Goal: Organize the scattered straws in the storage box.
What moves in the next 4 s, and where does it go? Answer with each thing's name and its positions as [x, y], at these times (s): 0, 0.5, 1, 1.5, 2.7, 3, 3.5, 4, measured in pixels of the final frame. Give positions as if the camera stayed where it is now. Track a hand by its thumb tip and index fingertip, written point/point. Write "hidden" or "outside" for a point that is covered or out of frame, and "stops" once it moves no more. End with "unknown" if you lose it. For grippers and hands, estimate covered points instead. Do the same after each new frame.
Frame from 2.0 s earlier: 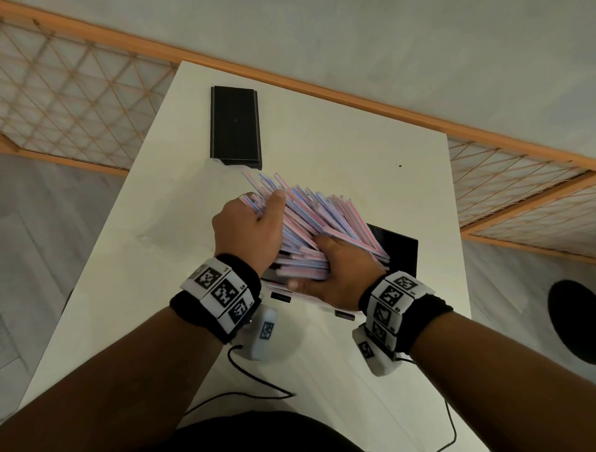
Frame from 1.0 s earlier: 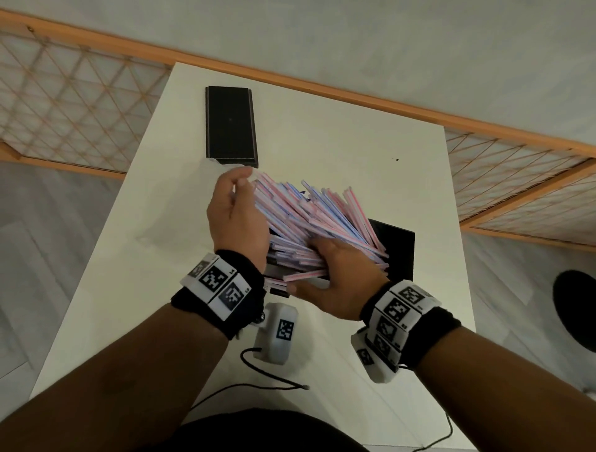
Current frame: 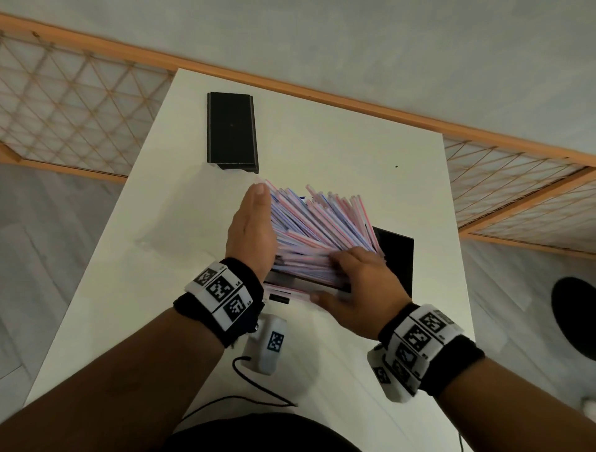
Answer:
left hand: [263, 178]/[265, 181] [272, 187]/[264, 198] [281, 186]/[241, 179] [275, 175]/[265, 179] [267, 176]/[256, 183] [268, 181]/[266, 188] [297, 188]/[278, 196] [266, 177]/[279, 197]
right hand: [312, 297]/[328, 264] [283, 283]/[307, 249] [283, 271]/[314, 242] [323, 279]/[335, 256] [315, 268]/[332, 237] [302, 279]/[317, 253] [278, 271]/[315, 251] [307, 289]/[324, 261]

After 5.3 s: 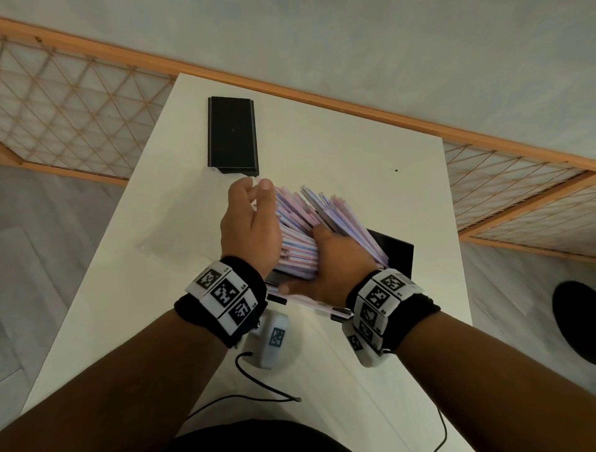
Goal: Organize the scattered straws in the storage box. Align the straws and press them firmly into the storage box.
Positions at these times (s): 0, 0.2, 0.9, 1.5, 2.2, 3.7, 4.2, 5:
bunch of pink and blue striped straws: [312, 228] [314, 235] [315, 233] [314, 231] [312, 237] [311, 234] [318, 243] [315, 232]
left hand: [262, 180]/[256, 183] [278, 190]/[261, 188] [271, 183]/[278, 213] [264, 171]/[261, 177] [273, 188]/[259, 190] [294, 187]/[291, 212] [286, 185]/[298, 210] [296, 212]/[285, 225]
right hand: [280, 291]/[309, 248] [288, 288]/[315, 249] [312, 291]/[323, 268] [298, 292]/[299, 247] [308, 283]/[327, 249] [283, 285]/[308, 239] [310, 298]/[327, 259] [295, 297]/[307, 267]

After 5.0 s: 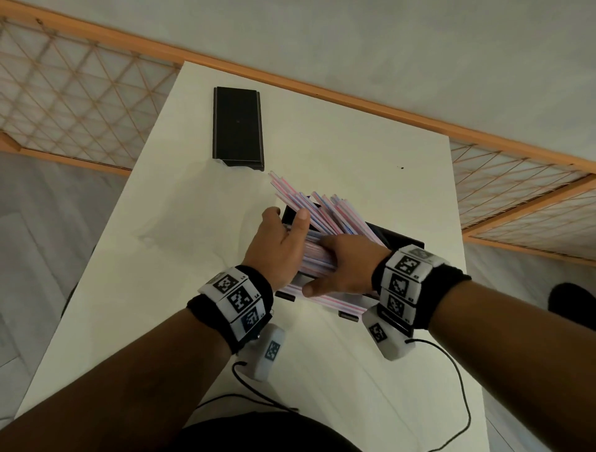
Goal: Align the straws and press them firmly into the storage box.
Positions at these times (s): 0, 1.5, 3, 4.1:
bunch of pink and blue striped straws: [320, 228] [335, 246] [335, 246] [319, 229]
left hand: [304, 207]/[292, 220] [273, 294]/[274, 297] [278, 293]/[277, 294] [288, 188]/[257, 170]
right hand: [301, 294]/[313, 264] [353, 328]/[366, 311] [329, 346]/[336, 326] [303, 266]/[331, 244]

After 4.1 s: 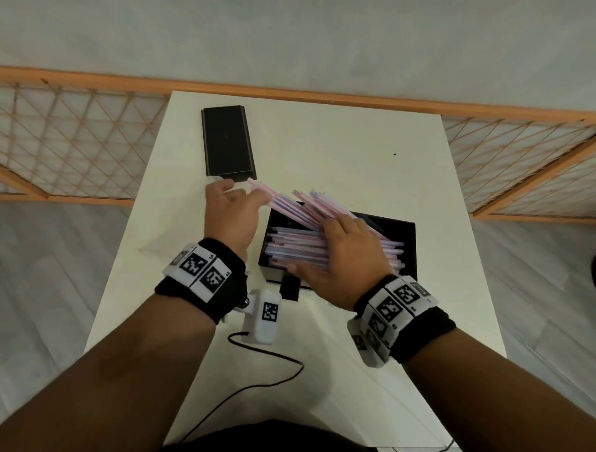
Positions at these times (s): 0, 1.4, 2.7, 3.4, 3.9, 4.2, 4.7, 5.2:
bunch of pink and blue striped straws: [312, 226] [329, 225] [299, 214] [309, 230] [305, 206] [310, 214] [300, 215] [393, 109]
left hand: [268, 190]/[239, 178] [340, 207]/[337, 189] [265, 131]/[271, 151] [315, 181]/[307, 190] [268, 157]/[267, 169] [296, 166]/[288, 181] [288, 174]/[282, 186] [334, 214]/[329, 188]
right hand: [291, 262]/[321, 237] [331, 224]/[332, 197] [306, 224]/[301, 210] [313, 214]/[313, 204] [313, 217]/[327, 205] [320, 224]/[337, 222] [305, 218]/[311, 210] [336, 95]/[361, 134]

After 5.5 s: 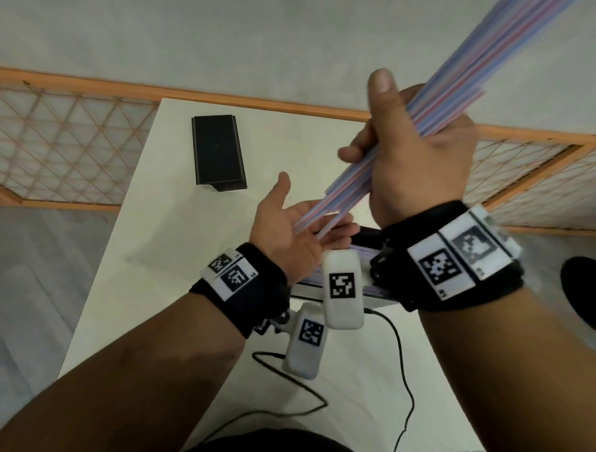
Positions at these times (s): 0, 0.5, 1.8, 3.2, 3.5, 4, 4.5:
bunch of pink and blue striped straws: [428, 107] [397, 120] [316, 243] [323, 264] [327, 264] [320, 264] [328, 277]
left hand: [286, 174]/[336, 206] [290, 174]/[335, 211] [308, 210]/[298, 230] [333, 217]/[322, 221] [327, 214]/[327, 215] [302, 246]/[292, 242] [310, 318]/[313, 264]
right hand: [376, 81]/[383, 124] [328, 133]/[341, 157] [303, 258]/[324, 248] [321, 304]/[333, 254] [322, 307]/[336, 255] [319, 308]/[333, 253] [335, 325]/[341, 265]

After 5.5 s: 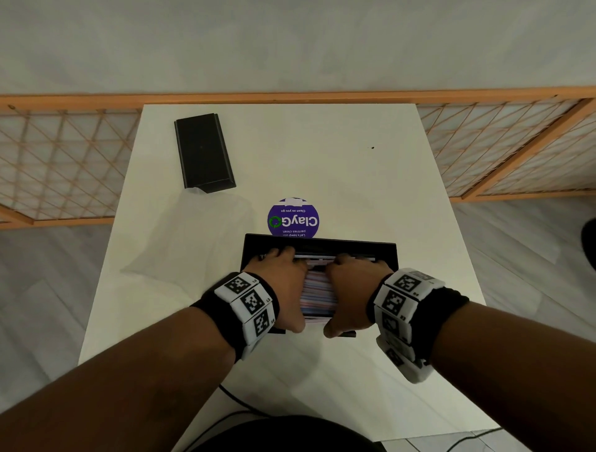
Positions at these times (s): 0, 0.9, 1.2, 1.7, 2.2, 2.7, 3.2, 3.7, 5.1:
bunch of pink and blue striped straws: [317, 287] [316, 283] [316, 284] [315, 283] [318, 284] [316, 278] [316, 279] [314, 268] [315, 274]
left hand: [300, 323]/[304, 276] [303, 315]/[305, 278] [304, 317]/[305, 278] [304, 317]/[304, 278] [306, 313]/[297, 276] [305, 314]/[306, 280] [305, 318]/[305, 287] [309, 320]/[317, 281] [300, 331]/[291, 299]
right hand: [323, 333]/[325, 286] [329, 320]/[328, 293] [327, 321]/[322, 286] [326, 320]/[323, 290] [326, 322]/[339, 292] [327, 322]/[324, 293] [330, 324]/[325, 299] [324, 325]/[317, 306] [317, 329]/[323, 297]

